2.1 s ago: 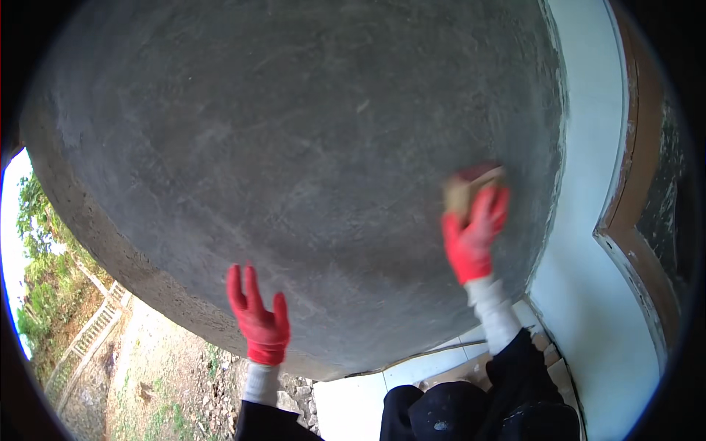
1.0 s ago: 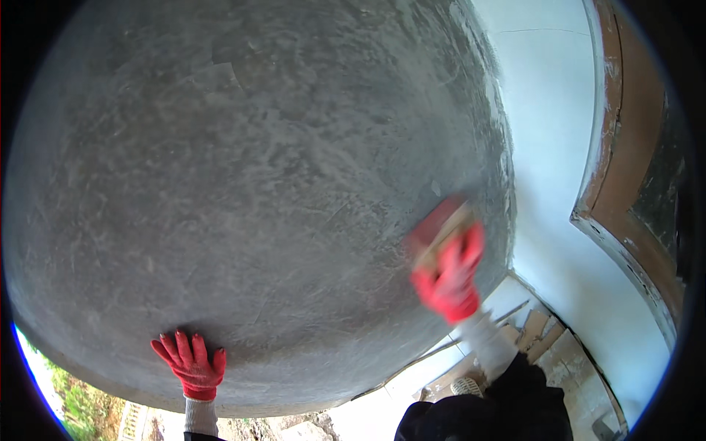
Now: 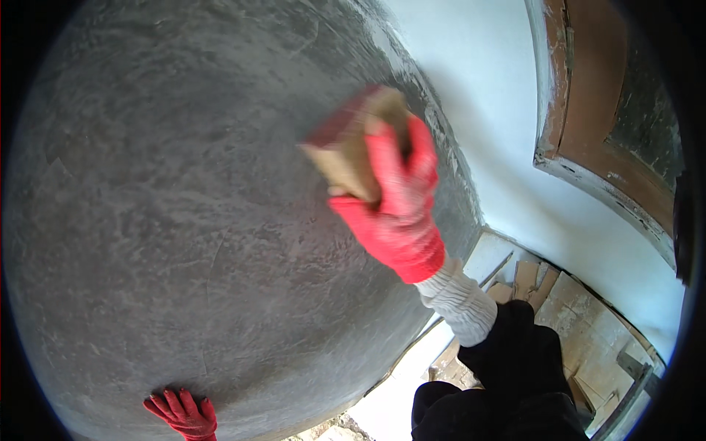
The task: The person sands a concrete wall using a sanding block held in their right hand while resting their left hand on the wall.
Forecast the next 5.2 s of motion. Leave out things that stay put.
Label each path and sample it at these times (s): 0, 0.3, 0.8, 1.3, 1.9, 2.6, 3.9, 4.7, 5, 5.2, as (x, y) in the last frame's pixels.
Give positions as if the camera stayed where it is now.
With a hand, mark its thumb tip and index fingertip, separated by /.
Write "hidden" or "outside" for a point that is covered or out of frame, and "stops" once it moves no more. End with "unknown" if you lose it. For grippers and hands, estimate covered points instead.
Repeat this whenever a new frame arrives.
wooden sanding block with red sandpaper: (359, 143) (448, 223) (442, 182) (376, 96) (373, 103) (333, 350) (354, 305) (431, 203) (334, 359) (397, 241)
right hand: (363, 195)/(395, 140) (442, 201)/(468, 191) (424, 200)/(454, 161) (382, 160)/(404, 101) (383, 165)/(411, 103) (339, 359)/(324, 359) (360, 315)/(365, 293) (408, 215)/(454, 176) (339, 368)/(328, 364) (382, 265)/(414, 229)

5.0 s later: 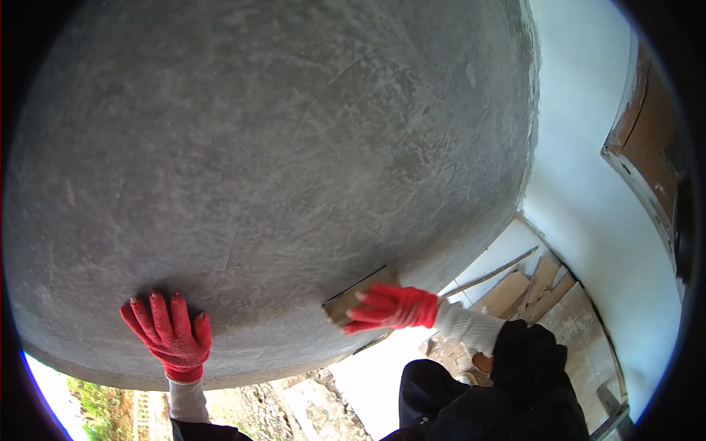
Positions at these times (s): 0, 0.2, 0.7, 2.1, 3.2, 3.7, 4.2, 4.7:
wooden sanding block with red sandpaper: (362, 298) (472, 178) (383, 271) (497, 155) (421, 213) (366, 284) (385, 250) (474, 150)
right hand: (362, 311)/(357, 301) (448, 200)/(493, 170) (377, 292)/(384, 276) (472, 167)/(520, 145) (412, 235)/(442, 206) (357, 301)/(355, 283) (377, 274)/(409, 237) (437, 189)/(493, 148)

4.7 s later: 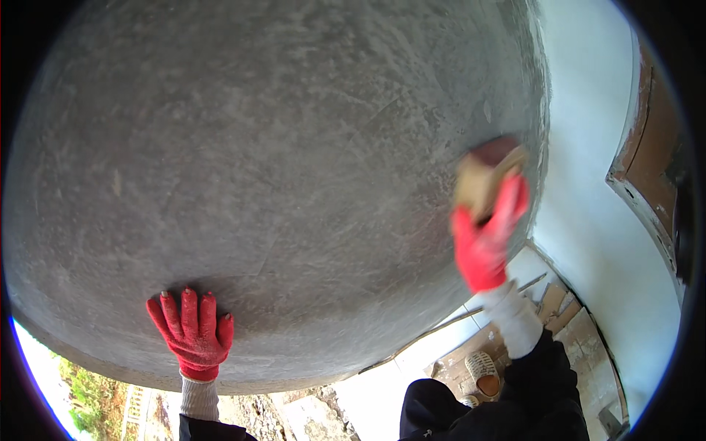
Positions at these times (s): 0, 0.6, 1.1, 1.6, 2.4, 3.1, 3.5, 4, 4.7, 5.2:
wooden sanding block with red sandpaper: (489, 179) (369, 153) (130, 142) (207, 286) (85, 277) (86, 312) (229, 376) (269, 362) (312, 375) (235, 354)
left hand: (225, 314)/(205, 290) (235, 301)/(218, 281) (206, 300)/(170, 286) (278, 439)/(254, 435) outside (316, 435)/(309, 428) (342, 380)/(345, 367) (379, 381)/(387, 367) (360, 379)/(360, 371) (358, 382)/(358, 374)
right hand: (454, 214)/(505, 177) (366, 226)/(377, 171) (189, 212)/(120, 161) (245, 298)/(195, 291) (128, 290)/(87, 291) (117, 314)/(80, 323) (239, 390)/(220, 386) (280, 364)/(260, 374) (312, 373)/(300, 381) (266, 354)/(241, 371)

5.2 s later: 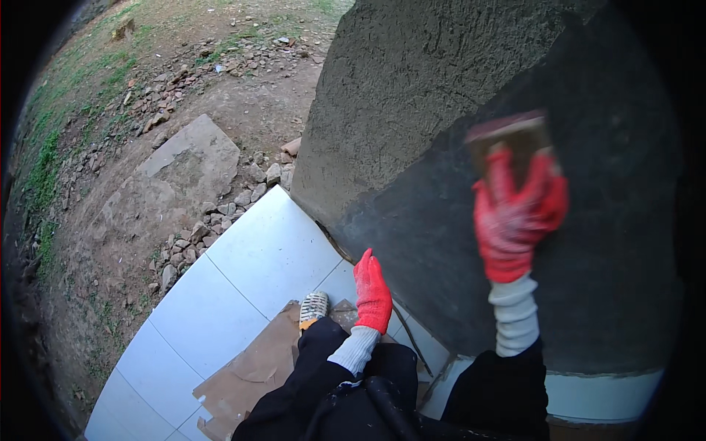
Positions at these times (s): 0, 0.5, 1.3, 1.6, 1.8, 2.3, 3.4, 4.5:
wooden sanding block with red sandpaper: (511, 148) (592, 156) (439, 217) (481, 189) (544, 173) (551, 153) (437, 221) (423, 247)
right hand: (488, 184)/(491, 153) (543, 194)/(567, 155) (436, 230)/(427, 212) (471, 227)/(466, 202) (499, 209)/(512, 179) (513, 195)/(527, 160) (429, 244)/(414, 226) (427, 259)/(408, 244)

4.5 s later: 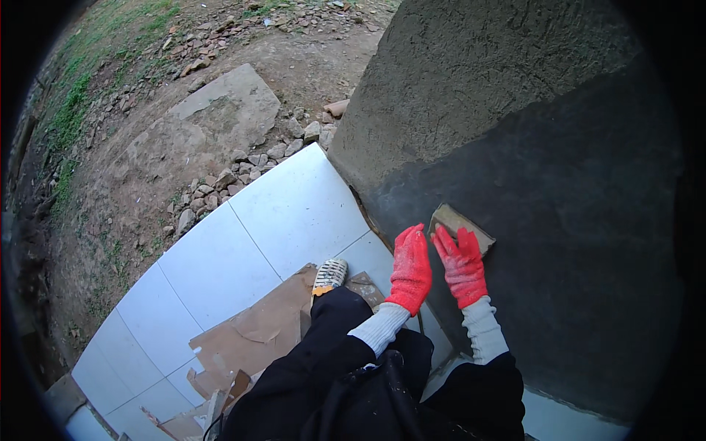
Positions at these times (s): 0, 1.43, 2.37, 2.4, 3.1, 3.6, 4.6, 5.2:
wooden sanding block with red sandpaper: (460, 233) (520, 266) (522, 328) (516, 326) (572, 376) (574, 379) (581, 366) (588, 367)
left hand: (418, 239)/(419, 225) (414, 243)/(418, 231) (434, 256)/(435, 247) (438, 261)/(439, 250) (632, 320)/(648, 336) (640, 287)/(649, 305) (635, 301)/(641, 321) (628, 316)/(632, 333)
right hand: (461, 247)/(446, 226) (501, 281)/(502, 267) (516, 326)/(540, 338) (505, 322)/(527, 331) (566, 358)/(572, 384) (574, 354)/(576, 384) (574, 352)/(584, 380) (578, 357)/(588, 379)

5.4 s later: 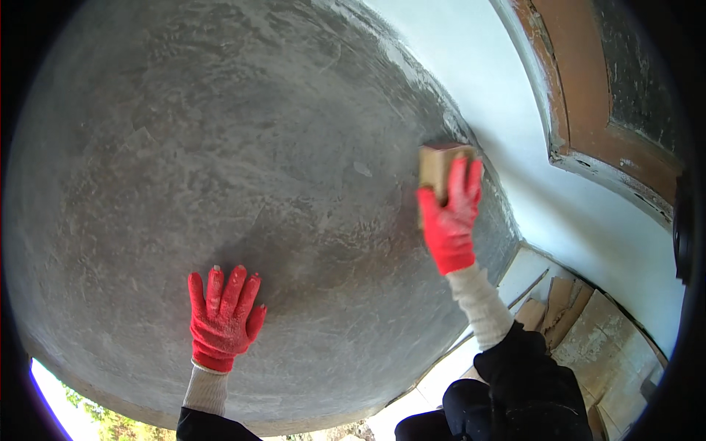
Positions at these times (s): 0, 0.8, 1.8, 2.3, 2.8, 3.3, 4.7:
wooden sanding block with red sandpaper: (443, 176) (339, 256) (334, 300) (382, 234) (450, 237) (455, 249) (425, 246)
left hand: (258, 306)/(253, 276) (265, 307)/(260, 274) (268, 299)/(260, 261) (265, 300)/(257, 263) (262, 298)/(254, 263) (256, 298)/(247, 263) (245, 294)/(237, 261)
right hand: (404, 203)/(441, 164) (349, 288)/(339, 261) (341, 324)/(333, 306) (366, 262)/(393, 223) (436, 233)/(476, 214) (440, 245)/(476, 229) (401, 265)/(436, 238)

